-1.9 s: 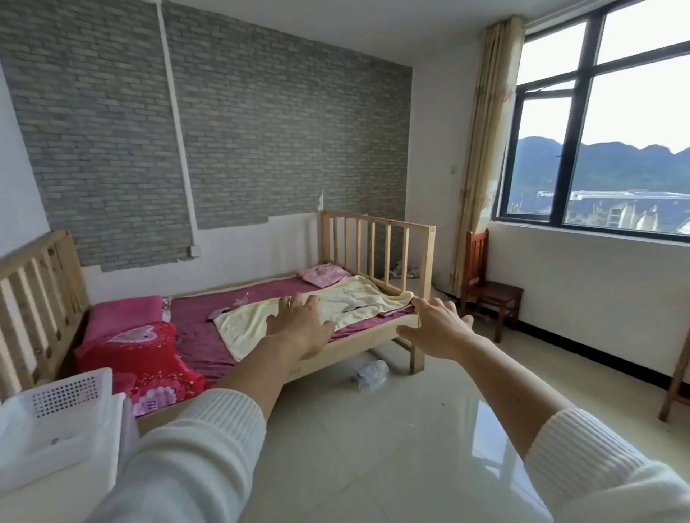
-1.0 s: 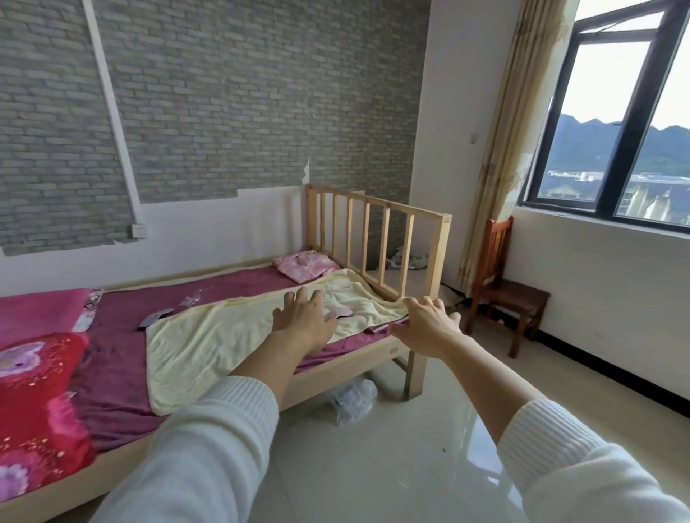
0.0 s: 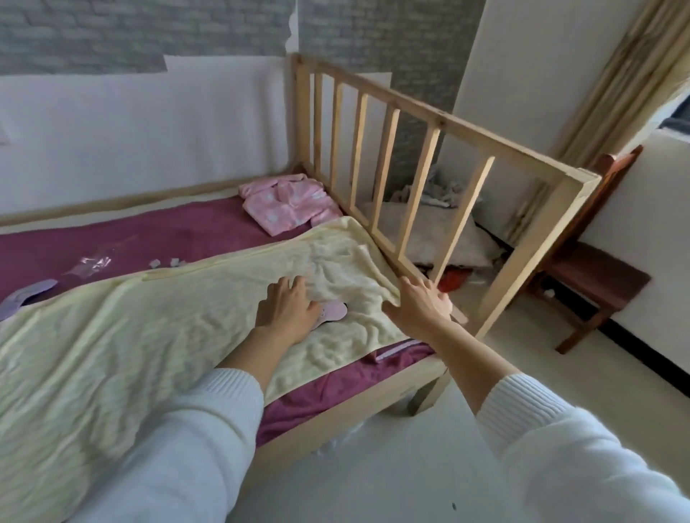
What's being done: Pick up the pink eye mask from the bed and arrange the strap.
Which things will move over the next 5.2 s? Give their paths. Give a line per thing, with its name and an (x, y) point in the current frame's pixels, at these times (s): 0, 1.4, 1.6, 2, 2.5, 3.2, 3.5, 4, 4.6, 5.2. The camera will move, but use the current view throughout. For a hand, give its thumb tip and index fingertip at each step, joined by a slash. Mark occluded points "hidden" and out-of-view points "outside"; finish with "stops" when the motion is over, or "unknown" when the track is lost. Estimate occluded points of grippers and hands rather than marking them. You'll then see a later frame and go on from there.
pink eye mask: (327, 312) (321, 282) (321, 256) (313, 220) (294, 189) (277, 179) (278, 177) (275, 173) (307, 187) (311, 208)
left hand: (316, 299)/(303, 281) (316, 275)/(318, 279) (318, 252)/(305, 249) (307, 220)/(300, 221) (295, 195)/(288, 187) (274, 197)/(264, 190) (282, 189)/(272, 178) (274, 195)/(265, 185) (283, 188)/(270, 182) (308, 197)/(313, 199)
right hand: (382, 301)/(397, 285) (332, 276)/(324, 271) (329, 245)/(333, 260) (321, 210)/(311, 226) (310, 213)/(316, 216) (347, 161)/(338, 158) (336, 186)/(315, 186) (323, 158)/(317, 157) (310, 184)/(307, 182) (311, 207)/(310, 207)

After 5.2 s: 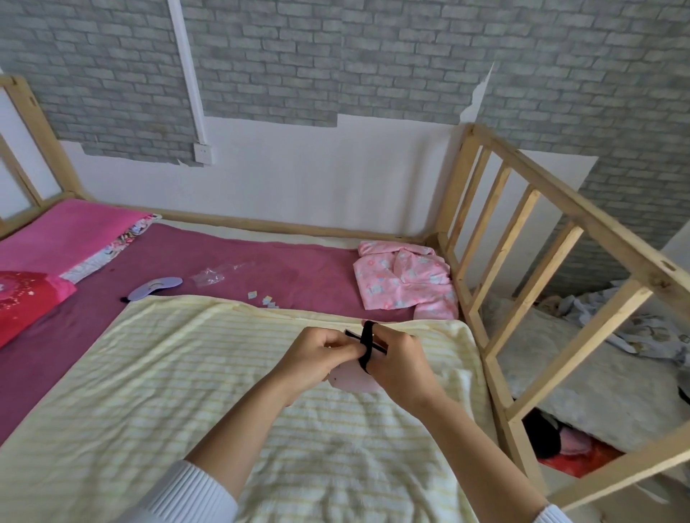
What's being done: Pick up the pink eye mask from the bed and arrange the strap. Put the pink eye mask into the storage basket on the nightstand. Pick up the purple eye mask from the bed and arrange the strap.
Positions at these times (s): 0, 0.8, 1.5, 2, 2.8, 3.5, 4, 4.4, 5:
pink eye mask: (355, 369) (5, 489) hidden hidden outside outside stops
left hand: (362, 346)/(370, 349) outside unknown
right hand: (368, 353)/(368, 351) (55, 444)/(48, 444) unknown

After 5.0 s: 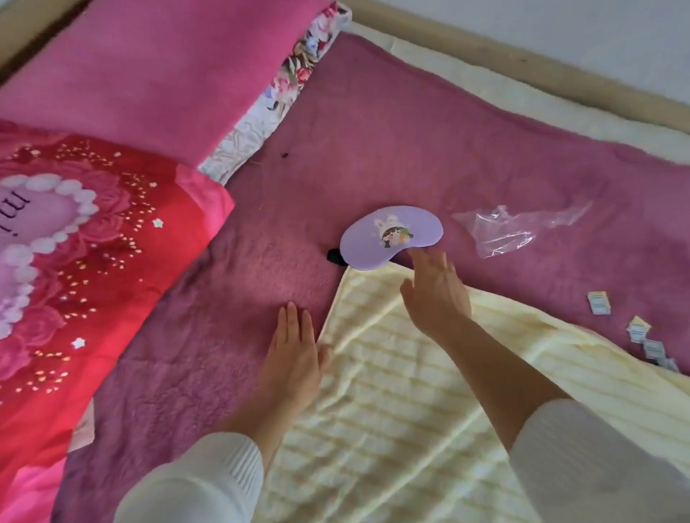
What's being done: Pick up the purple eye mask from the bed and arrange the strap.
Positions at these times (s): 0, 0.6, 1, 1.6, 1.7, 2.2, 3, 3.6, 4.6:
purple eye mask: (390, 234) (375, 220) (372, 374) hidden hidden hidden hidden hidden hidden
left hand: (326, 341)/(301, 308) (327, 348)/(304, 312) (194, 391)/(227, 347) unknown
right hand: (413, 281)/(412, 247) (416, 234)/(396, 207) (416, 398)/(408, 433) unknown

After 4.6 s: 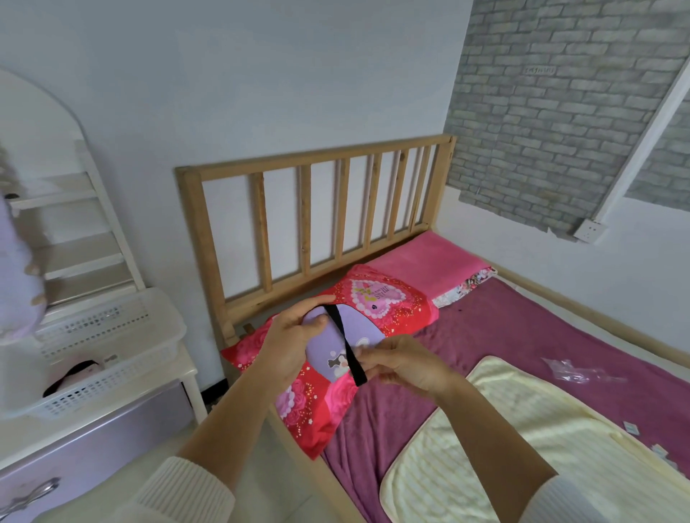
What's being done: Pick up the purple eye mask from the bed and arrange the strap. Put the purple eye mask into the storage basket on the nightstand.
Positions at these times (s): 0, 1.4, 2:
purple eye mask: (341, 341) (124, 335) (123, 339)
left hand: (323, 324)/(336, 303) (102, 347)/(107, 342) (98, 351)/(101, 349)
right hand: (351, 354)/(350, 367) (149, 328)/(142, 329) (133, 325)/(137, 331)

